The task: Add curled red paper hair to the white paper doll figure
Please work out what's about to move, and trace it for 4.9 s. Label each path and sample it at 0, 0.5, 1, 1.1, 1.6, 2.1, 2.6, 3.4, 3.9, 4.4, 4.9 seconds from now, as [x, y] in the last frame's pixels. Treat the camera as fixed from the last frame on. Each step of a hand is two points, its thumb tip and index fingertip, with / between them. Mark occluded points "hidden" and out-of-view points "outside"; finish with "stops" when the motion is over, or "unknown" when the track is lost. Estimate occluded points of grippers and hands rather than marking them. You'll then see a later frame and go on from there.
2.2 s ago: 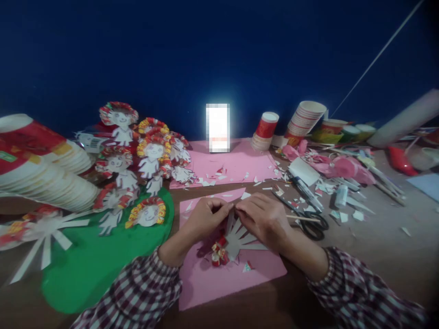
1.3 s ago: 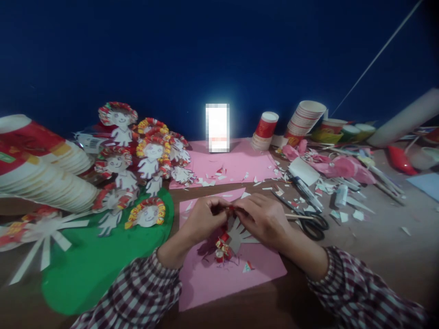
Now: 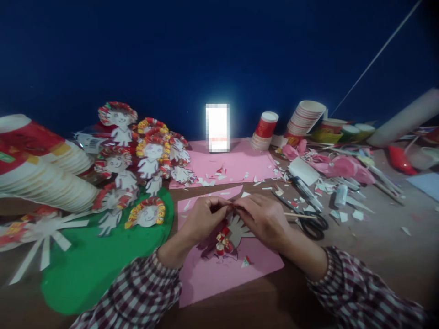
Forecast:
white paper cutout with strips and red curls: [230, 234] [230, 233] [230, 230] [229, 229] [230, 232] [229, 231] [230, 226] [230, 228] [230, 225] stops
left hand: [232, 207]/[234, 212] [231, 211]/[235, 209] [231, 212]/[235, 214] [230, 212]/[234, 213] [233, 204]/[229, 217] [233, 208]/[232, 212] [234, 210]/[234, 209] [232, 205]/[232, 214] [234, 207]/[232, 204] [234, 205]/[230, 197] [233, 205]/[235, 210]

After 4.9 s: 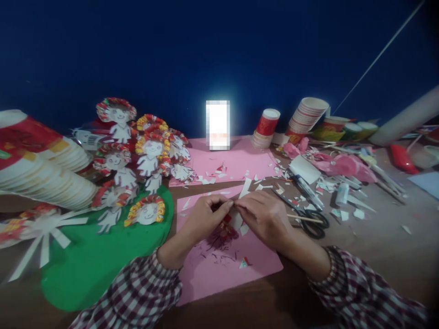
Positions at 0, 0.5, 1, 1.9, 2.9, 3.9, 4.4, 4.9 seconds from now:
thin wooden stick: [292, 217] [293, 215] [293, 218] [292, 216] [292, 218] [292, 210] [292, 209] [289, 207]
left hand: [233, 203]/[235, 209] [233, 206]/[234, 210] [234, 209]/[236, 208] [232, 209]/[233, 193] [235, 208]/[232, 194] [236, 208]/[230, 194] stops

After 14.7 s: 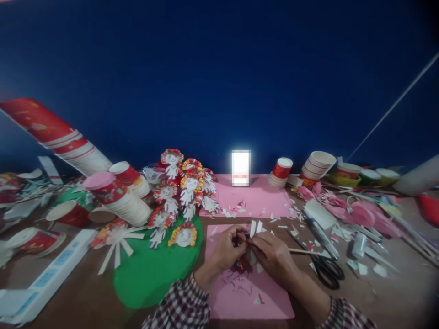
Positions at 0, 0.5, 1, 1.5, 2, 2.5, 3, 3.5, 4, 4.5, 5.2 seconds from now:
left hand: [247, 245]/[248, 232] [248, 245]/[248, 233] [247, 245]/[248, 233] [247, 245]/[248, 233] [247, 245]/[248, 233] [248, 245]/[248, 233] [247, 245]/[248, 233] [247, 245]/[248, 233] [247, 241]/[246, 229] [244, 245]/[246, 226] [244, 236]/[245, 233]

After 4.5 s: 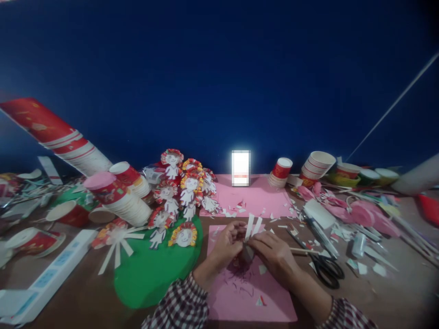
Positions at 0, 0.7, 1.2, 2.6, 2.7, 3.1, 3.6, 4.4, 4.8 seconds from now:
white paper cutout with strips and red curls: [246, 252] [246, 252] [244, 254] [251, 260] [250, 261] [246, 267] [243, 270] stops
thin wooden stick: [296, 249] [296, 243] [298, 237] [297, 241] [297, 243] [298, 243] [297, 241] [295, 237] [294, 235]
left hand: [245, 245]/[246, 226] [245, 236]/[245, 232] [243, 232]/[240, 231] [245, 231]/[247, 234] [244, 230]/[247, 232] [243, 231]/[245, 227] [242, 233]/[245, 231] [245, 234]/[246, 232] [246, 234]/[247, 233]
right hand: [255, 246]/[246, 243] [258, 246]/[248, 241] [261, 242]/[252, 239] [258, 234]/[250, 228] [258, 234]/[250, 228] [260, 234]/[253, 228] [258, 236]/[250, 230] stops

